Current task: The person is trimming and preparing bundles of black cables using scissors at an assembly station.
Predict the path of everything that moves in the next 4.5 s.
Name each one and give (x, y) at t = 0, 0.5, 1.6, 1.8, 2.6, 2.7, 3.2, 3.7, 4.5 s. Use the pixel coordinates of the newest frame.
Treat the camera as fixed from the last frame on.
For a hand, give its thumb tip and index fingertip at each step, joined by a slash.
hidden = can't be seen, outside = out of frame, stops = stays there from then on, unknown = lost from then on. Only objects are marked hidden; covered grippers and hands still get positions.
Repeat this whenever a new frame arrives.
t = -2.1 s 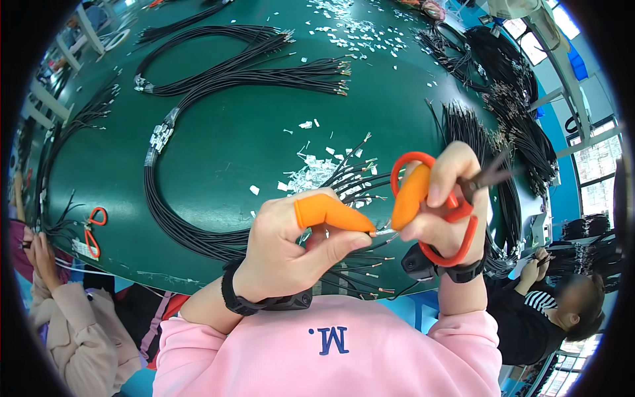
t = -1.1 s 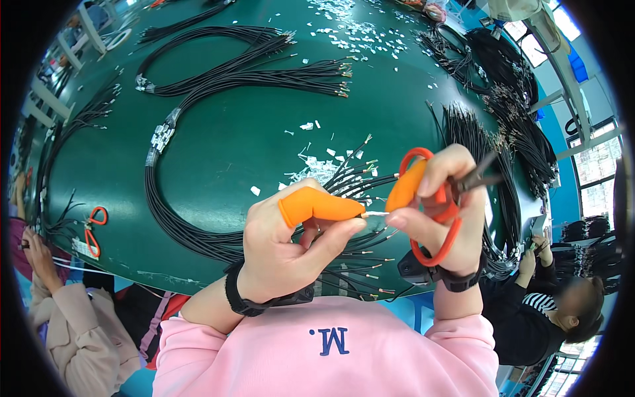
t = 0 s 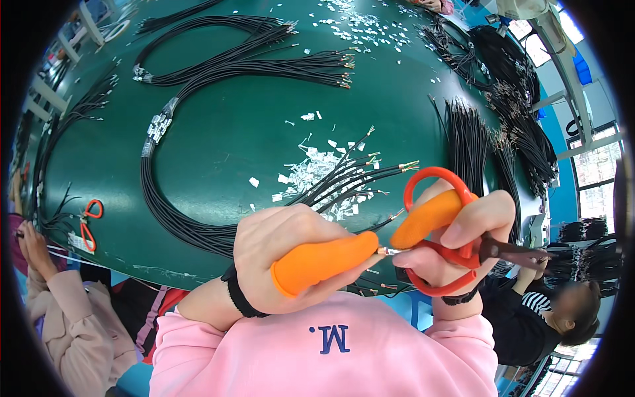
orange-handled scissors: (466, 248) (467, 236) (437, 153) (424, 195) (434, 226) (434, 233) (423, 272) (400, 265) (442, 243)
left hand: (362, 261)/(354, 241) (372, 262)/(366, 245) (359, 220)/(362, 188) (353, 222)/(355, 155) (336, 232)/(330, 214) (336, 229)/(340, 205) (343, 218)/(340, 203) (353, 237)/(346, 218) (290, 173)/(286, 157)
right hand: (385, 270)/(430, 245) (387, 253)/(432, 231) (395, 152)/(422, 131) (368, 225)/(404, 182) (355, 243)/(409, 226) (353, 240)/(395, 234) (417, 319)/(397, 267) (390, 300)/(374, 277) (435, 251)/(417, 246)

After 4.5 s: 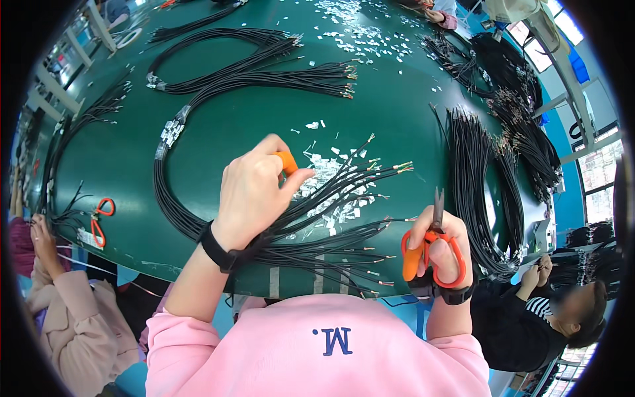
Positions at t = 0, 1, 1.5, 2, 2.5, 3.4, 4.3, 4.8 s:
black cable bundle with white labels: (161, 159) (173, 157) (274, 72) (397, 155) (453, 174) (484, 238) hidden hidden
black cable bundle with white labels: (154, 71) (154, 71) (154, 71) (154, 71) (154, 71) (154, 71) (150, 82) (148, 121)
left hand: (295, 176)/(291, 161) (172, 199)/(172, 177) (241, 96)/(228, 60) (217, 219)/(231, 141) (379, 90)/(406, 92) (472, 222)/(489, 211) (197, 99)/(193, 89) (207, 130)/(200, 113)
right hand: (428, 246)/(413, 244) (432, 234)/(446, 216) (387, 272)/(403, 216) (454, 139)/(420, 135) (572, 156)/(553, 147) (524, 214)/(529, 207) (457, 233)/(455, 205) (287, 112)/(275, 96)

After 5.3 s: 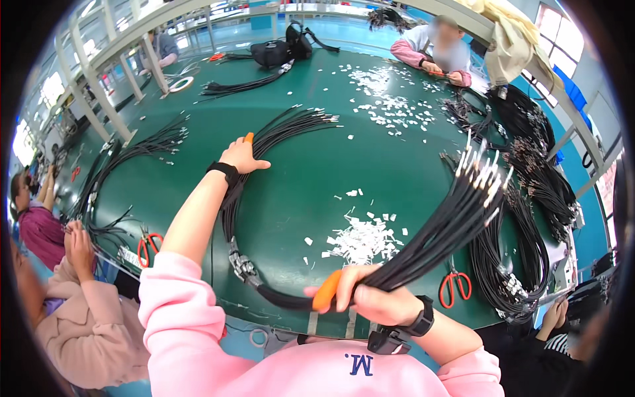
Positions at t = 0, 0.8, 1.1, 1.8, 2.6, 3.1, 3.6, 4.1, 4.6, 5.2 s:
orange-handled scissors: (453, 283) (453, 283) (453, 283) (453, 283) (453, 283) (453, 283) (450, 286) (480, 265) (448, 203) (472, 192)
black cable bundle with white labels: (241, 263) (272, 327) (265, 290) (256, 288) (297, 265) (300, 279) (273, 289) (278, 301) (281, 262) (356, 268)
left hand: (265, 165)/(249, 140) (304, 153)/(301, 136) (297, 158)/(298, 145) (313, 156)/(307, 141) (244, 49)/(243, 57) (212, 48)/(206, 45) (282, 119)/(273, 109) (340, 177)/(345, 156) (367, 208)/(383, 189) (435, 199)/(438, 158)
right hand: (359, 292)/(343, 308) (399, 367)/(383, 362) (394, 330)/(384, 321) (418, 317)/(422, 303) (402, 315)/(400, 310) (400, 316)/(395, 309) (451, 293)/(461, 282) (490, 261)/(486, 237) (460, 235)/(461, 171) (465, 201)/(472, 157)

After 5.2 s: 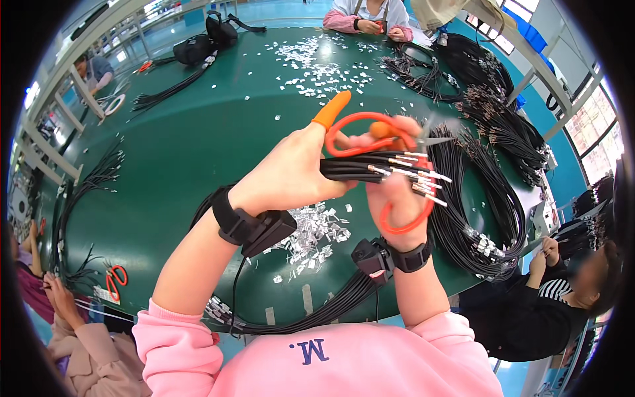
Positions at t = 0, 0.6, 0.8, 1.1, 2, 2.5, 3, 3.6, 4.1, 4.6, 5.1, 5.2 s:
orange-handled scissors: (402, 159) (440, 172) (425, 189) (421, 189) (421, 276) (426, 280) (419, 276) (418, 262) (423, 269) stops
black cable bundle with white labels: (213, 306) (214, 311) (215, 319) (208, 316) (215, 313) (218, 273) (218, 317) (222, 319) (225, 319) (213, 310) (204, 251) (210, 242)
left hand: (356, 175)/(354, 124) (337, 194)/(333, 176) (335, 199)/(333, 179) (342, 218)/(345, 188) (253, 282)/(253, 255) (196, 247)/(215, 243) (220, 232)/(229, 229) (240, 218)/(251, 211) (209, 205)/(231, 202) (232, 208)/(244, 202) (216, 228)/(220, 231) (219, 211)/(221, 222)
right hand: (387, 176)/(396, 115) (413, 180)/(435, 142) (381, 203)/(409, 159) (370, 216)/(395, 166) (418, 273)/(425, 258) (423, 281)/(426, 264) (417, 272)/(421, 258) (414, 266)/(430, 248) (432, 265)/(434, 256) (305, 309)/(306, 304) (290, 310)/(290, 305) (290, 308)/(289, 304)

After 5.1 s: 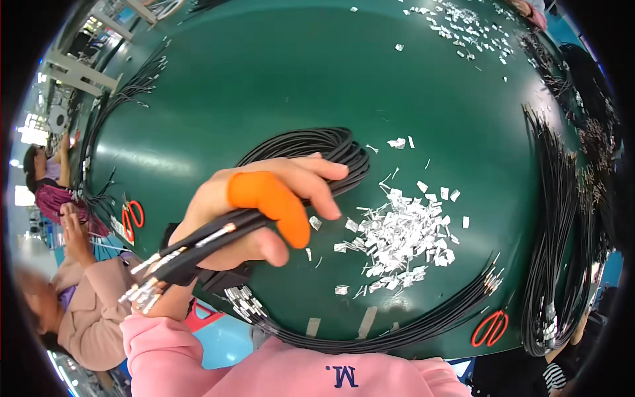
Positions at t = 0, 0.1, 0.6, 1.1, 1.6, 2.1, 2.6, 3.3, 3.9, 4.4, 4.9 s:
orange-handled scissors: (493, 325) (493, 325) (493, 325) (493, 325) (493, 318) (503, 361) (502, 336) (548, 321) (496, 308) (481, 313) (472, 316)
black cable bundle with white labels: (241, 301) (255, 296) (251, 346) (246, 310) (252, 317) (236, 317) (231, 331) (229, 350) (217, 309) (224, 316) (224, 309)
left hand: (276, 278)/(280, 237) (289, 246)/(286, 224) (333, 223)/(341, 206) (353, 172)/(371, 165) (407, 211)/(416, 200) (404, 230)/(451, 236) (404, 246)/(442, 236) (467, 250)/(481, 215) (437, 305)/(461, 283) (453, 353)/(446, 296) (441, 310)/(448, 296)
right hand: (332, 281)/(334, 274) (332, 279)/(333, 271) (353, 288)/(352, 275) (452, 366)/(449, 362) (495, 312)/(505, 312) (478, 339)/(525, 305) (467, 288)/(520, 285) (511, 302)/(549, 279) (432, 303)/(490, 280) (420, 315)/(467, 286) (418, 316)/(460, 280)

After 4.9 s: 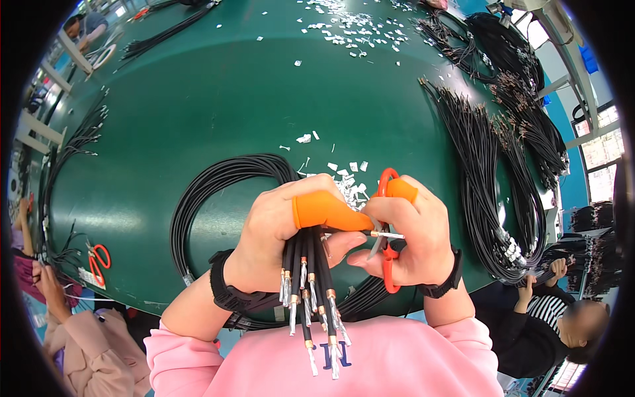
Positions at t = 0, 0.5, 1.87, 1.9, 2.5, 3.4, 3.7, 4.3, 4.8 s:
orange-handled scissors: (385, 233) (390, 243) (431, 246) (428, 245) (429, 252) (424, 254) (416, 247) (409, 246) (406, 231)
black cable bundle with white labels: (187, 276) (184, 278) (179, 298) (179, 298) (182, 291) (185, 285) (188, 283) (194, 277) (192, 278)
left hand: (358, 239)/(354, 223) (361, 222)/(351, 206) (341, 235)/(338, 220) (343, 238)/(340, 222) (350, 243)/(339, 225) (349, 249)/(326, 230) (346, 261)/(333, 245) (346, 269)/(335, 254) (346, 276)/(334, 252)
right hand: (349, 258)/(365, 212) (353, 269)/(367, 219) (373, 232)/(413, 217) (375, 232)/(417, 213) (375, 257)/(412, 237) (367, 263)/(402, 248) (392, 284)/(429, 219) (368, 280)/(424, 221) (374, 258)/(427, 201)

